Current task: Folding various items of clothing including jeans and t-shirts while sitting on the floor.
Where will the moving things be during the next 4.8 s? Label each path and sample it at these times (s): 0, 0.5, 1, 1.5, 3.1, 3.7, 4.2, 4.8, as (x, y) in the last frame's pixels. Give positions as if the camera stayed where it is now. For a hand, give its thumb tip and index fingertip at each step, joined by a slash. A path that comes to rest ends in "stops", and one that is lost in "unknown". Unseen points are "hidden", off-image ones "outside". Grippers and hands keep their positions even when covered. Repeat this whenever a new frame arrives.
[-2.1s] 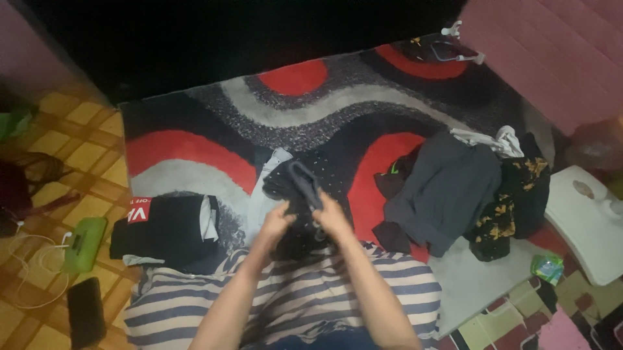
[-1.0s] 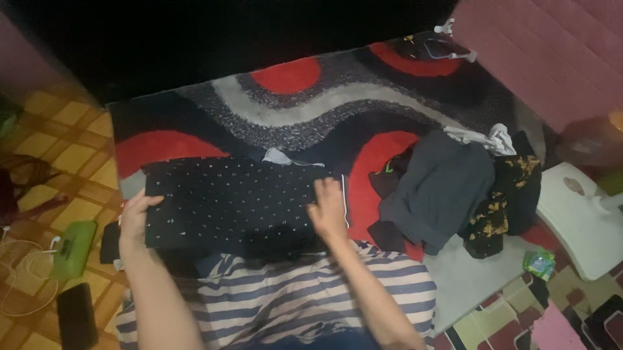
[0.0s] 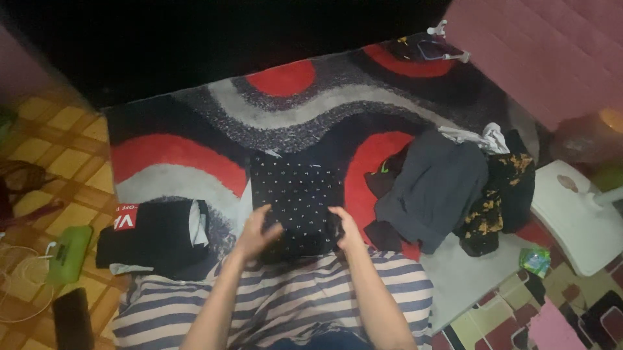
black dotted shorts: (297, 205) (241, 200) (249, 212) (247, 212) (282, 198) (289, 207) stops
left hand: (280, 228)/(267, 205) (188, 229)/(196, 211) (164, 250)/(120, 253) (141, 246)/(130, 241) (292, 231)/(297, 205) (252, 211)/(241, 195) (253, 199)/(251, 203) (254, 200)/(240, 192)
right hand: (333, 207)/(324, 207) (302, 202)/(303, 184) (345, 216)/(344, 214) (336, 231)/(335, 228) (294, 221)/(291, 200) (267, 240)/(265, 219) (264, 256)/(266, 244) (319, 192)/(326, 187)

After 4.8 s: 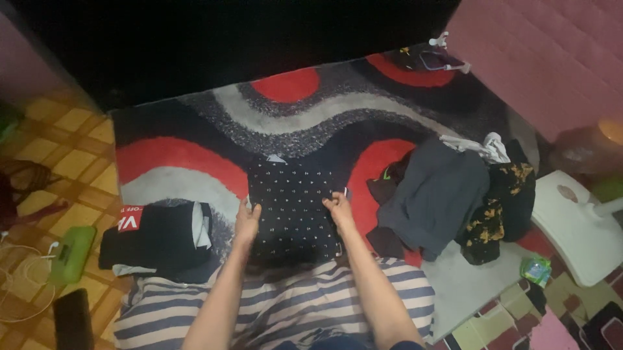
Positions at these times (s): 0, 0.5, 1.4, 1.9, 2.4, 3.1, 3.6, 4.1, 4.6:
left hand: (259, 205)/(245, 196) (282, 207)/(264, 183) (281, 215)/(268, 192) (276, 214)/(258, 192) (277, 211)/(272, 201) (278, 205)/(262, 179) (261, 205)/(255, 208) (251, 215)/(243, 208) (267, 220)/(264, 221)
right hand: (324, 198)/(330, 193) (331, 199)/(339, 194) (324, 206)/(331, 193) (340, 219)/(345, 215) (340, 214)/(344, 207) (296, 210)/(300, 188) (307, 222)/(312, 201) (291, 231)/(293, 209) (262, 234)/(277, 195)

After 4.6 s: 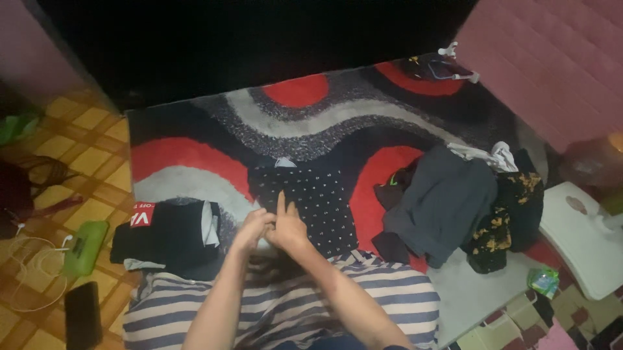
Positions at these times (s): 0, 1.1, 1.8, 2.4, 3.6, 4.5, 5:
black dotted shorts: (307, 210) (317, 213) (304, 212) (294, 216) (295, 221) (300, 222) (311, 210)
folded clothes stack with black Vans t-shirt: (167, 236) (167, 236) (167, 236) (167, 236) (166, 234) (173, 228) (179, 217)
left hand: (274, 217)/(271, 218) (259, 213)/(268, 212) (267, 227)/(266, 212) (266, 227)/(265, 213) (172, 244)/(144, 262) (168, 232)/(176, 230) (179, 216)/(183, 215)
right hand: (269, 229)/(285, 192) (360, 209)/(359, 199) (281, 236)/(280, 213) (304, 210)/(312, 188) (329, 224)/(344, 212) (331, 226)/(346, 213) (283, 238)/(279, 222)

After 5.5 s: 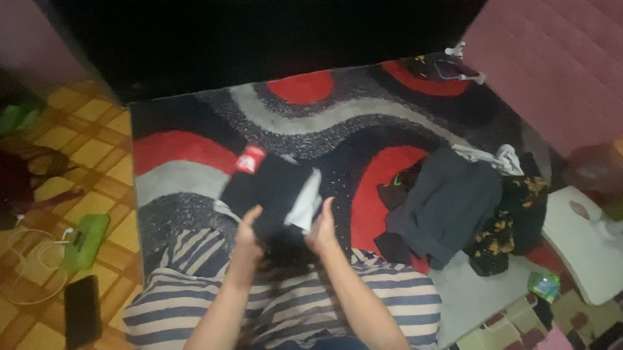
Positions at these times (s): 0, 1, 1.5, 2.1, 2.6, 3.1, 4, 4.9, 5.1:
black dotted shorts: (333, 190) (333, 190) (333, 190) (317, 216) (312, 213) (312, 211) (220, 195) (203, 190) (189, 188)
folded clothes stack with black Vans t-shirt: (272, 196) (390, 245) (482, 322) (483, 322) (475, 307) stops
left hand: (256, 208)/(262, 208) (341, 231)/(337, 225) (319, 207)/(324, 200) (286, 220)/(263, 202) (267, 219)/(254, 210) (297, 251)/(313, 266) (194, 186)/(186, 175) (183, 167)/(160, 151) (242, 215)/(220, 193)
right hand: (328, 198)/(298, 199) (418, 250)/(425, 237) (491, 345)/(505, 349) (465, 297)/(487, 294) (341, 230)/(347, 223) (344, 229)/(343, 219) (340, 243)/(336, 233) (339, 241)/(335, 235) (319, 237)/(322, 220)

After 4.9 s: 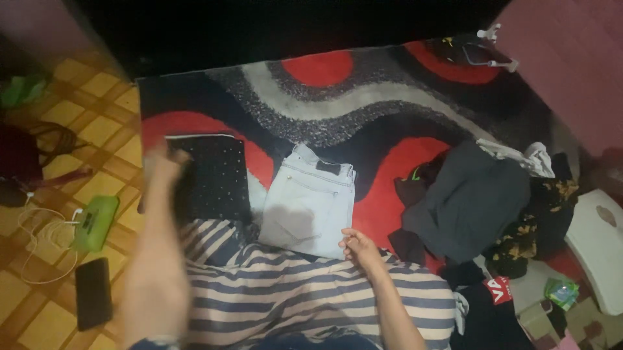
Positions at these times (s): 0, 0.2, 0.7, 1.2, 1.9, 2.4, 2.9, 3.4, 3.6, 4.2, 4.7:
black dotted shorts: (206, 179) (192, 176) (198, 177) (246, 213) stops
folded light blue jeans: (309, 204) (309, 204) (309, 204) (309, 202) (307, 195) (307, 193) (305, 196) (220, 162) (207, 183) (210, 178) (195, 143)
left hand: (185, 154)/(161, 136) (246, 206)/(224, 182) (234, 202)/(228, 189) (267, 210)/(259, 206) (267, 207)/(256, 212) (272, 214)/(268, 200) (272, 206)/(265, 188) (174, 176)/(173, 154) (157, 198)/(158, 192) (204, 190)/(206, 185) (183, 179)/(184, 166)
right hand: (347, 238)/(342, 232) (326, 234)/(330, 217) (308, 241)/(313, 216) (332, 229)/(352, 211) (336, 208)/(338, 198) (338, 219)/(340, 197) (334, 226)/(338, 206) (328, 232)/(326, 218) stops

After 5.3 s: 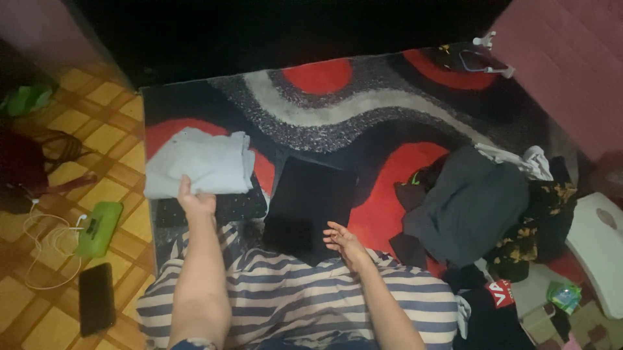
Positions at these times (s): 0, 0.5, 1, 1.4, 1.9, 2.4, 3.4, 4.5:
folded light blue jeans: (200, 164) (201, 177) (202, 178) (199, 176) (201, 179) (197, 182) stops
left hand: (186, 178)/(190, 170) (203, 202)/(205, 197) (203, 201)/(203, 196) (198, 196)/(200, 189) (187, 208)/(183, 215) (177, 213)/(163, 216) (263, 223)/(259, 217) (272, 222)/(263, 216)
right hand: (333, 234)/(327, 223) (333, 233)/(328, 223) (334, 234)/(329, 224) (335, 234)/(329, 224) (332, 235)/(327, 225) (328, 235)/(324, 224) (330, 237)/(343, 218) (328, 243)/(327, 231)

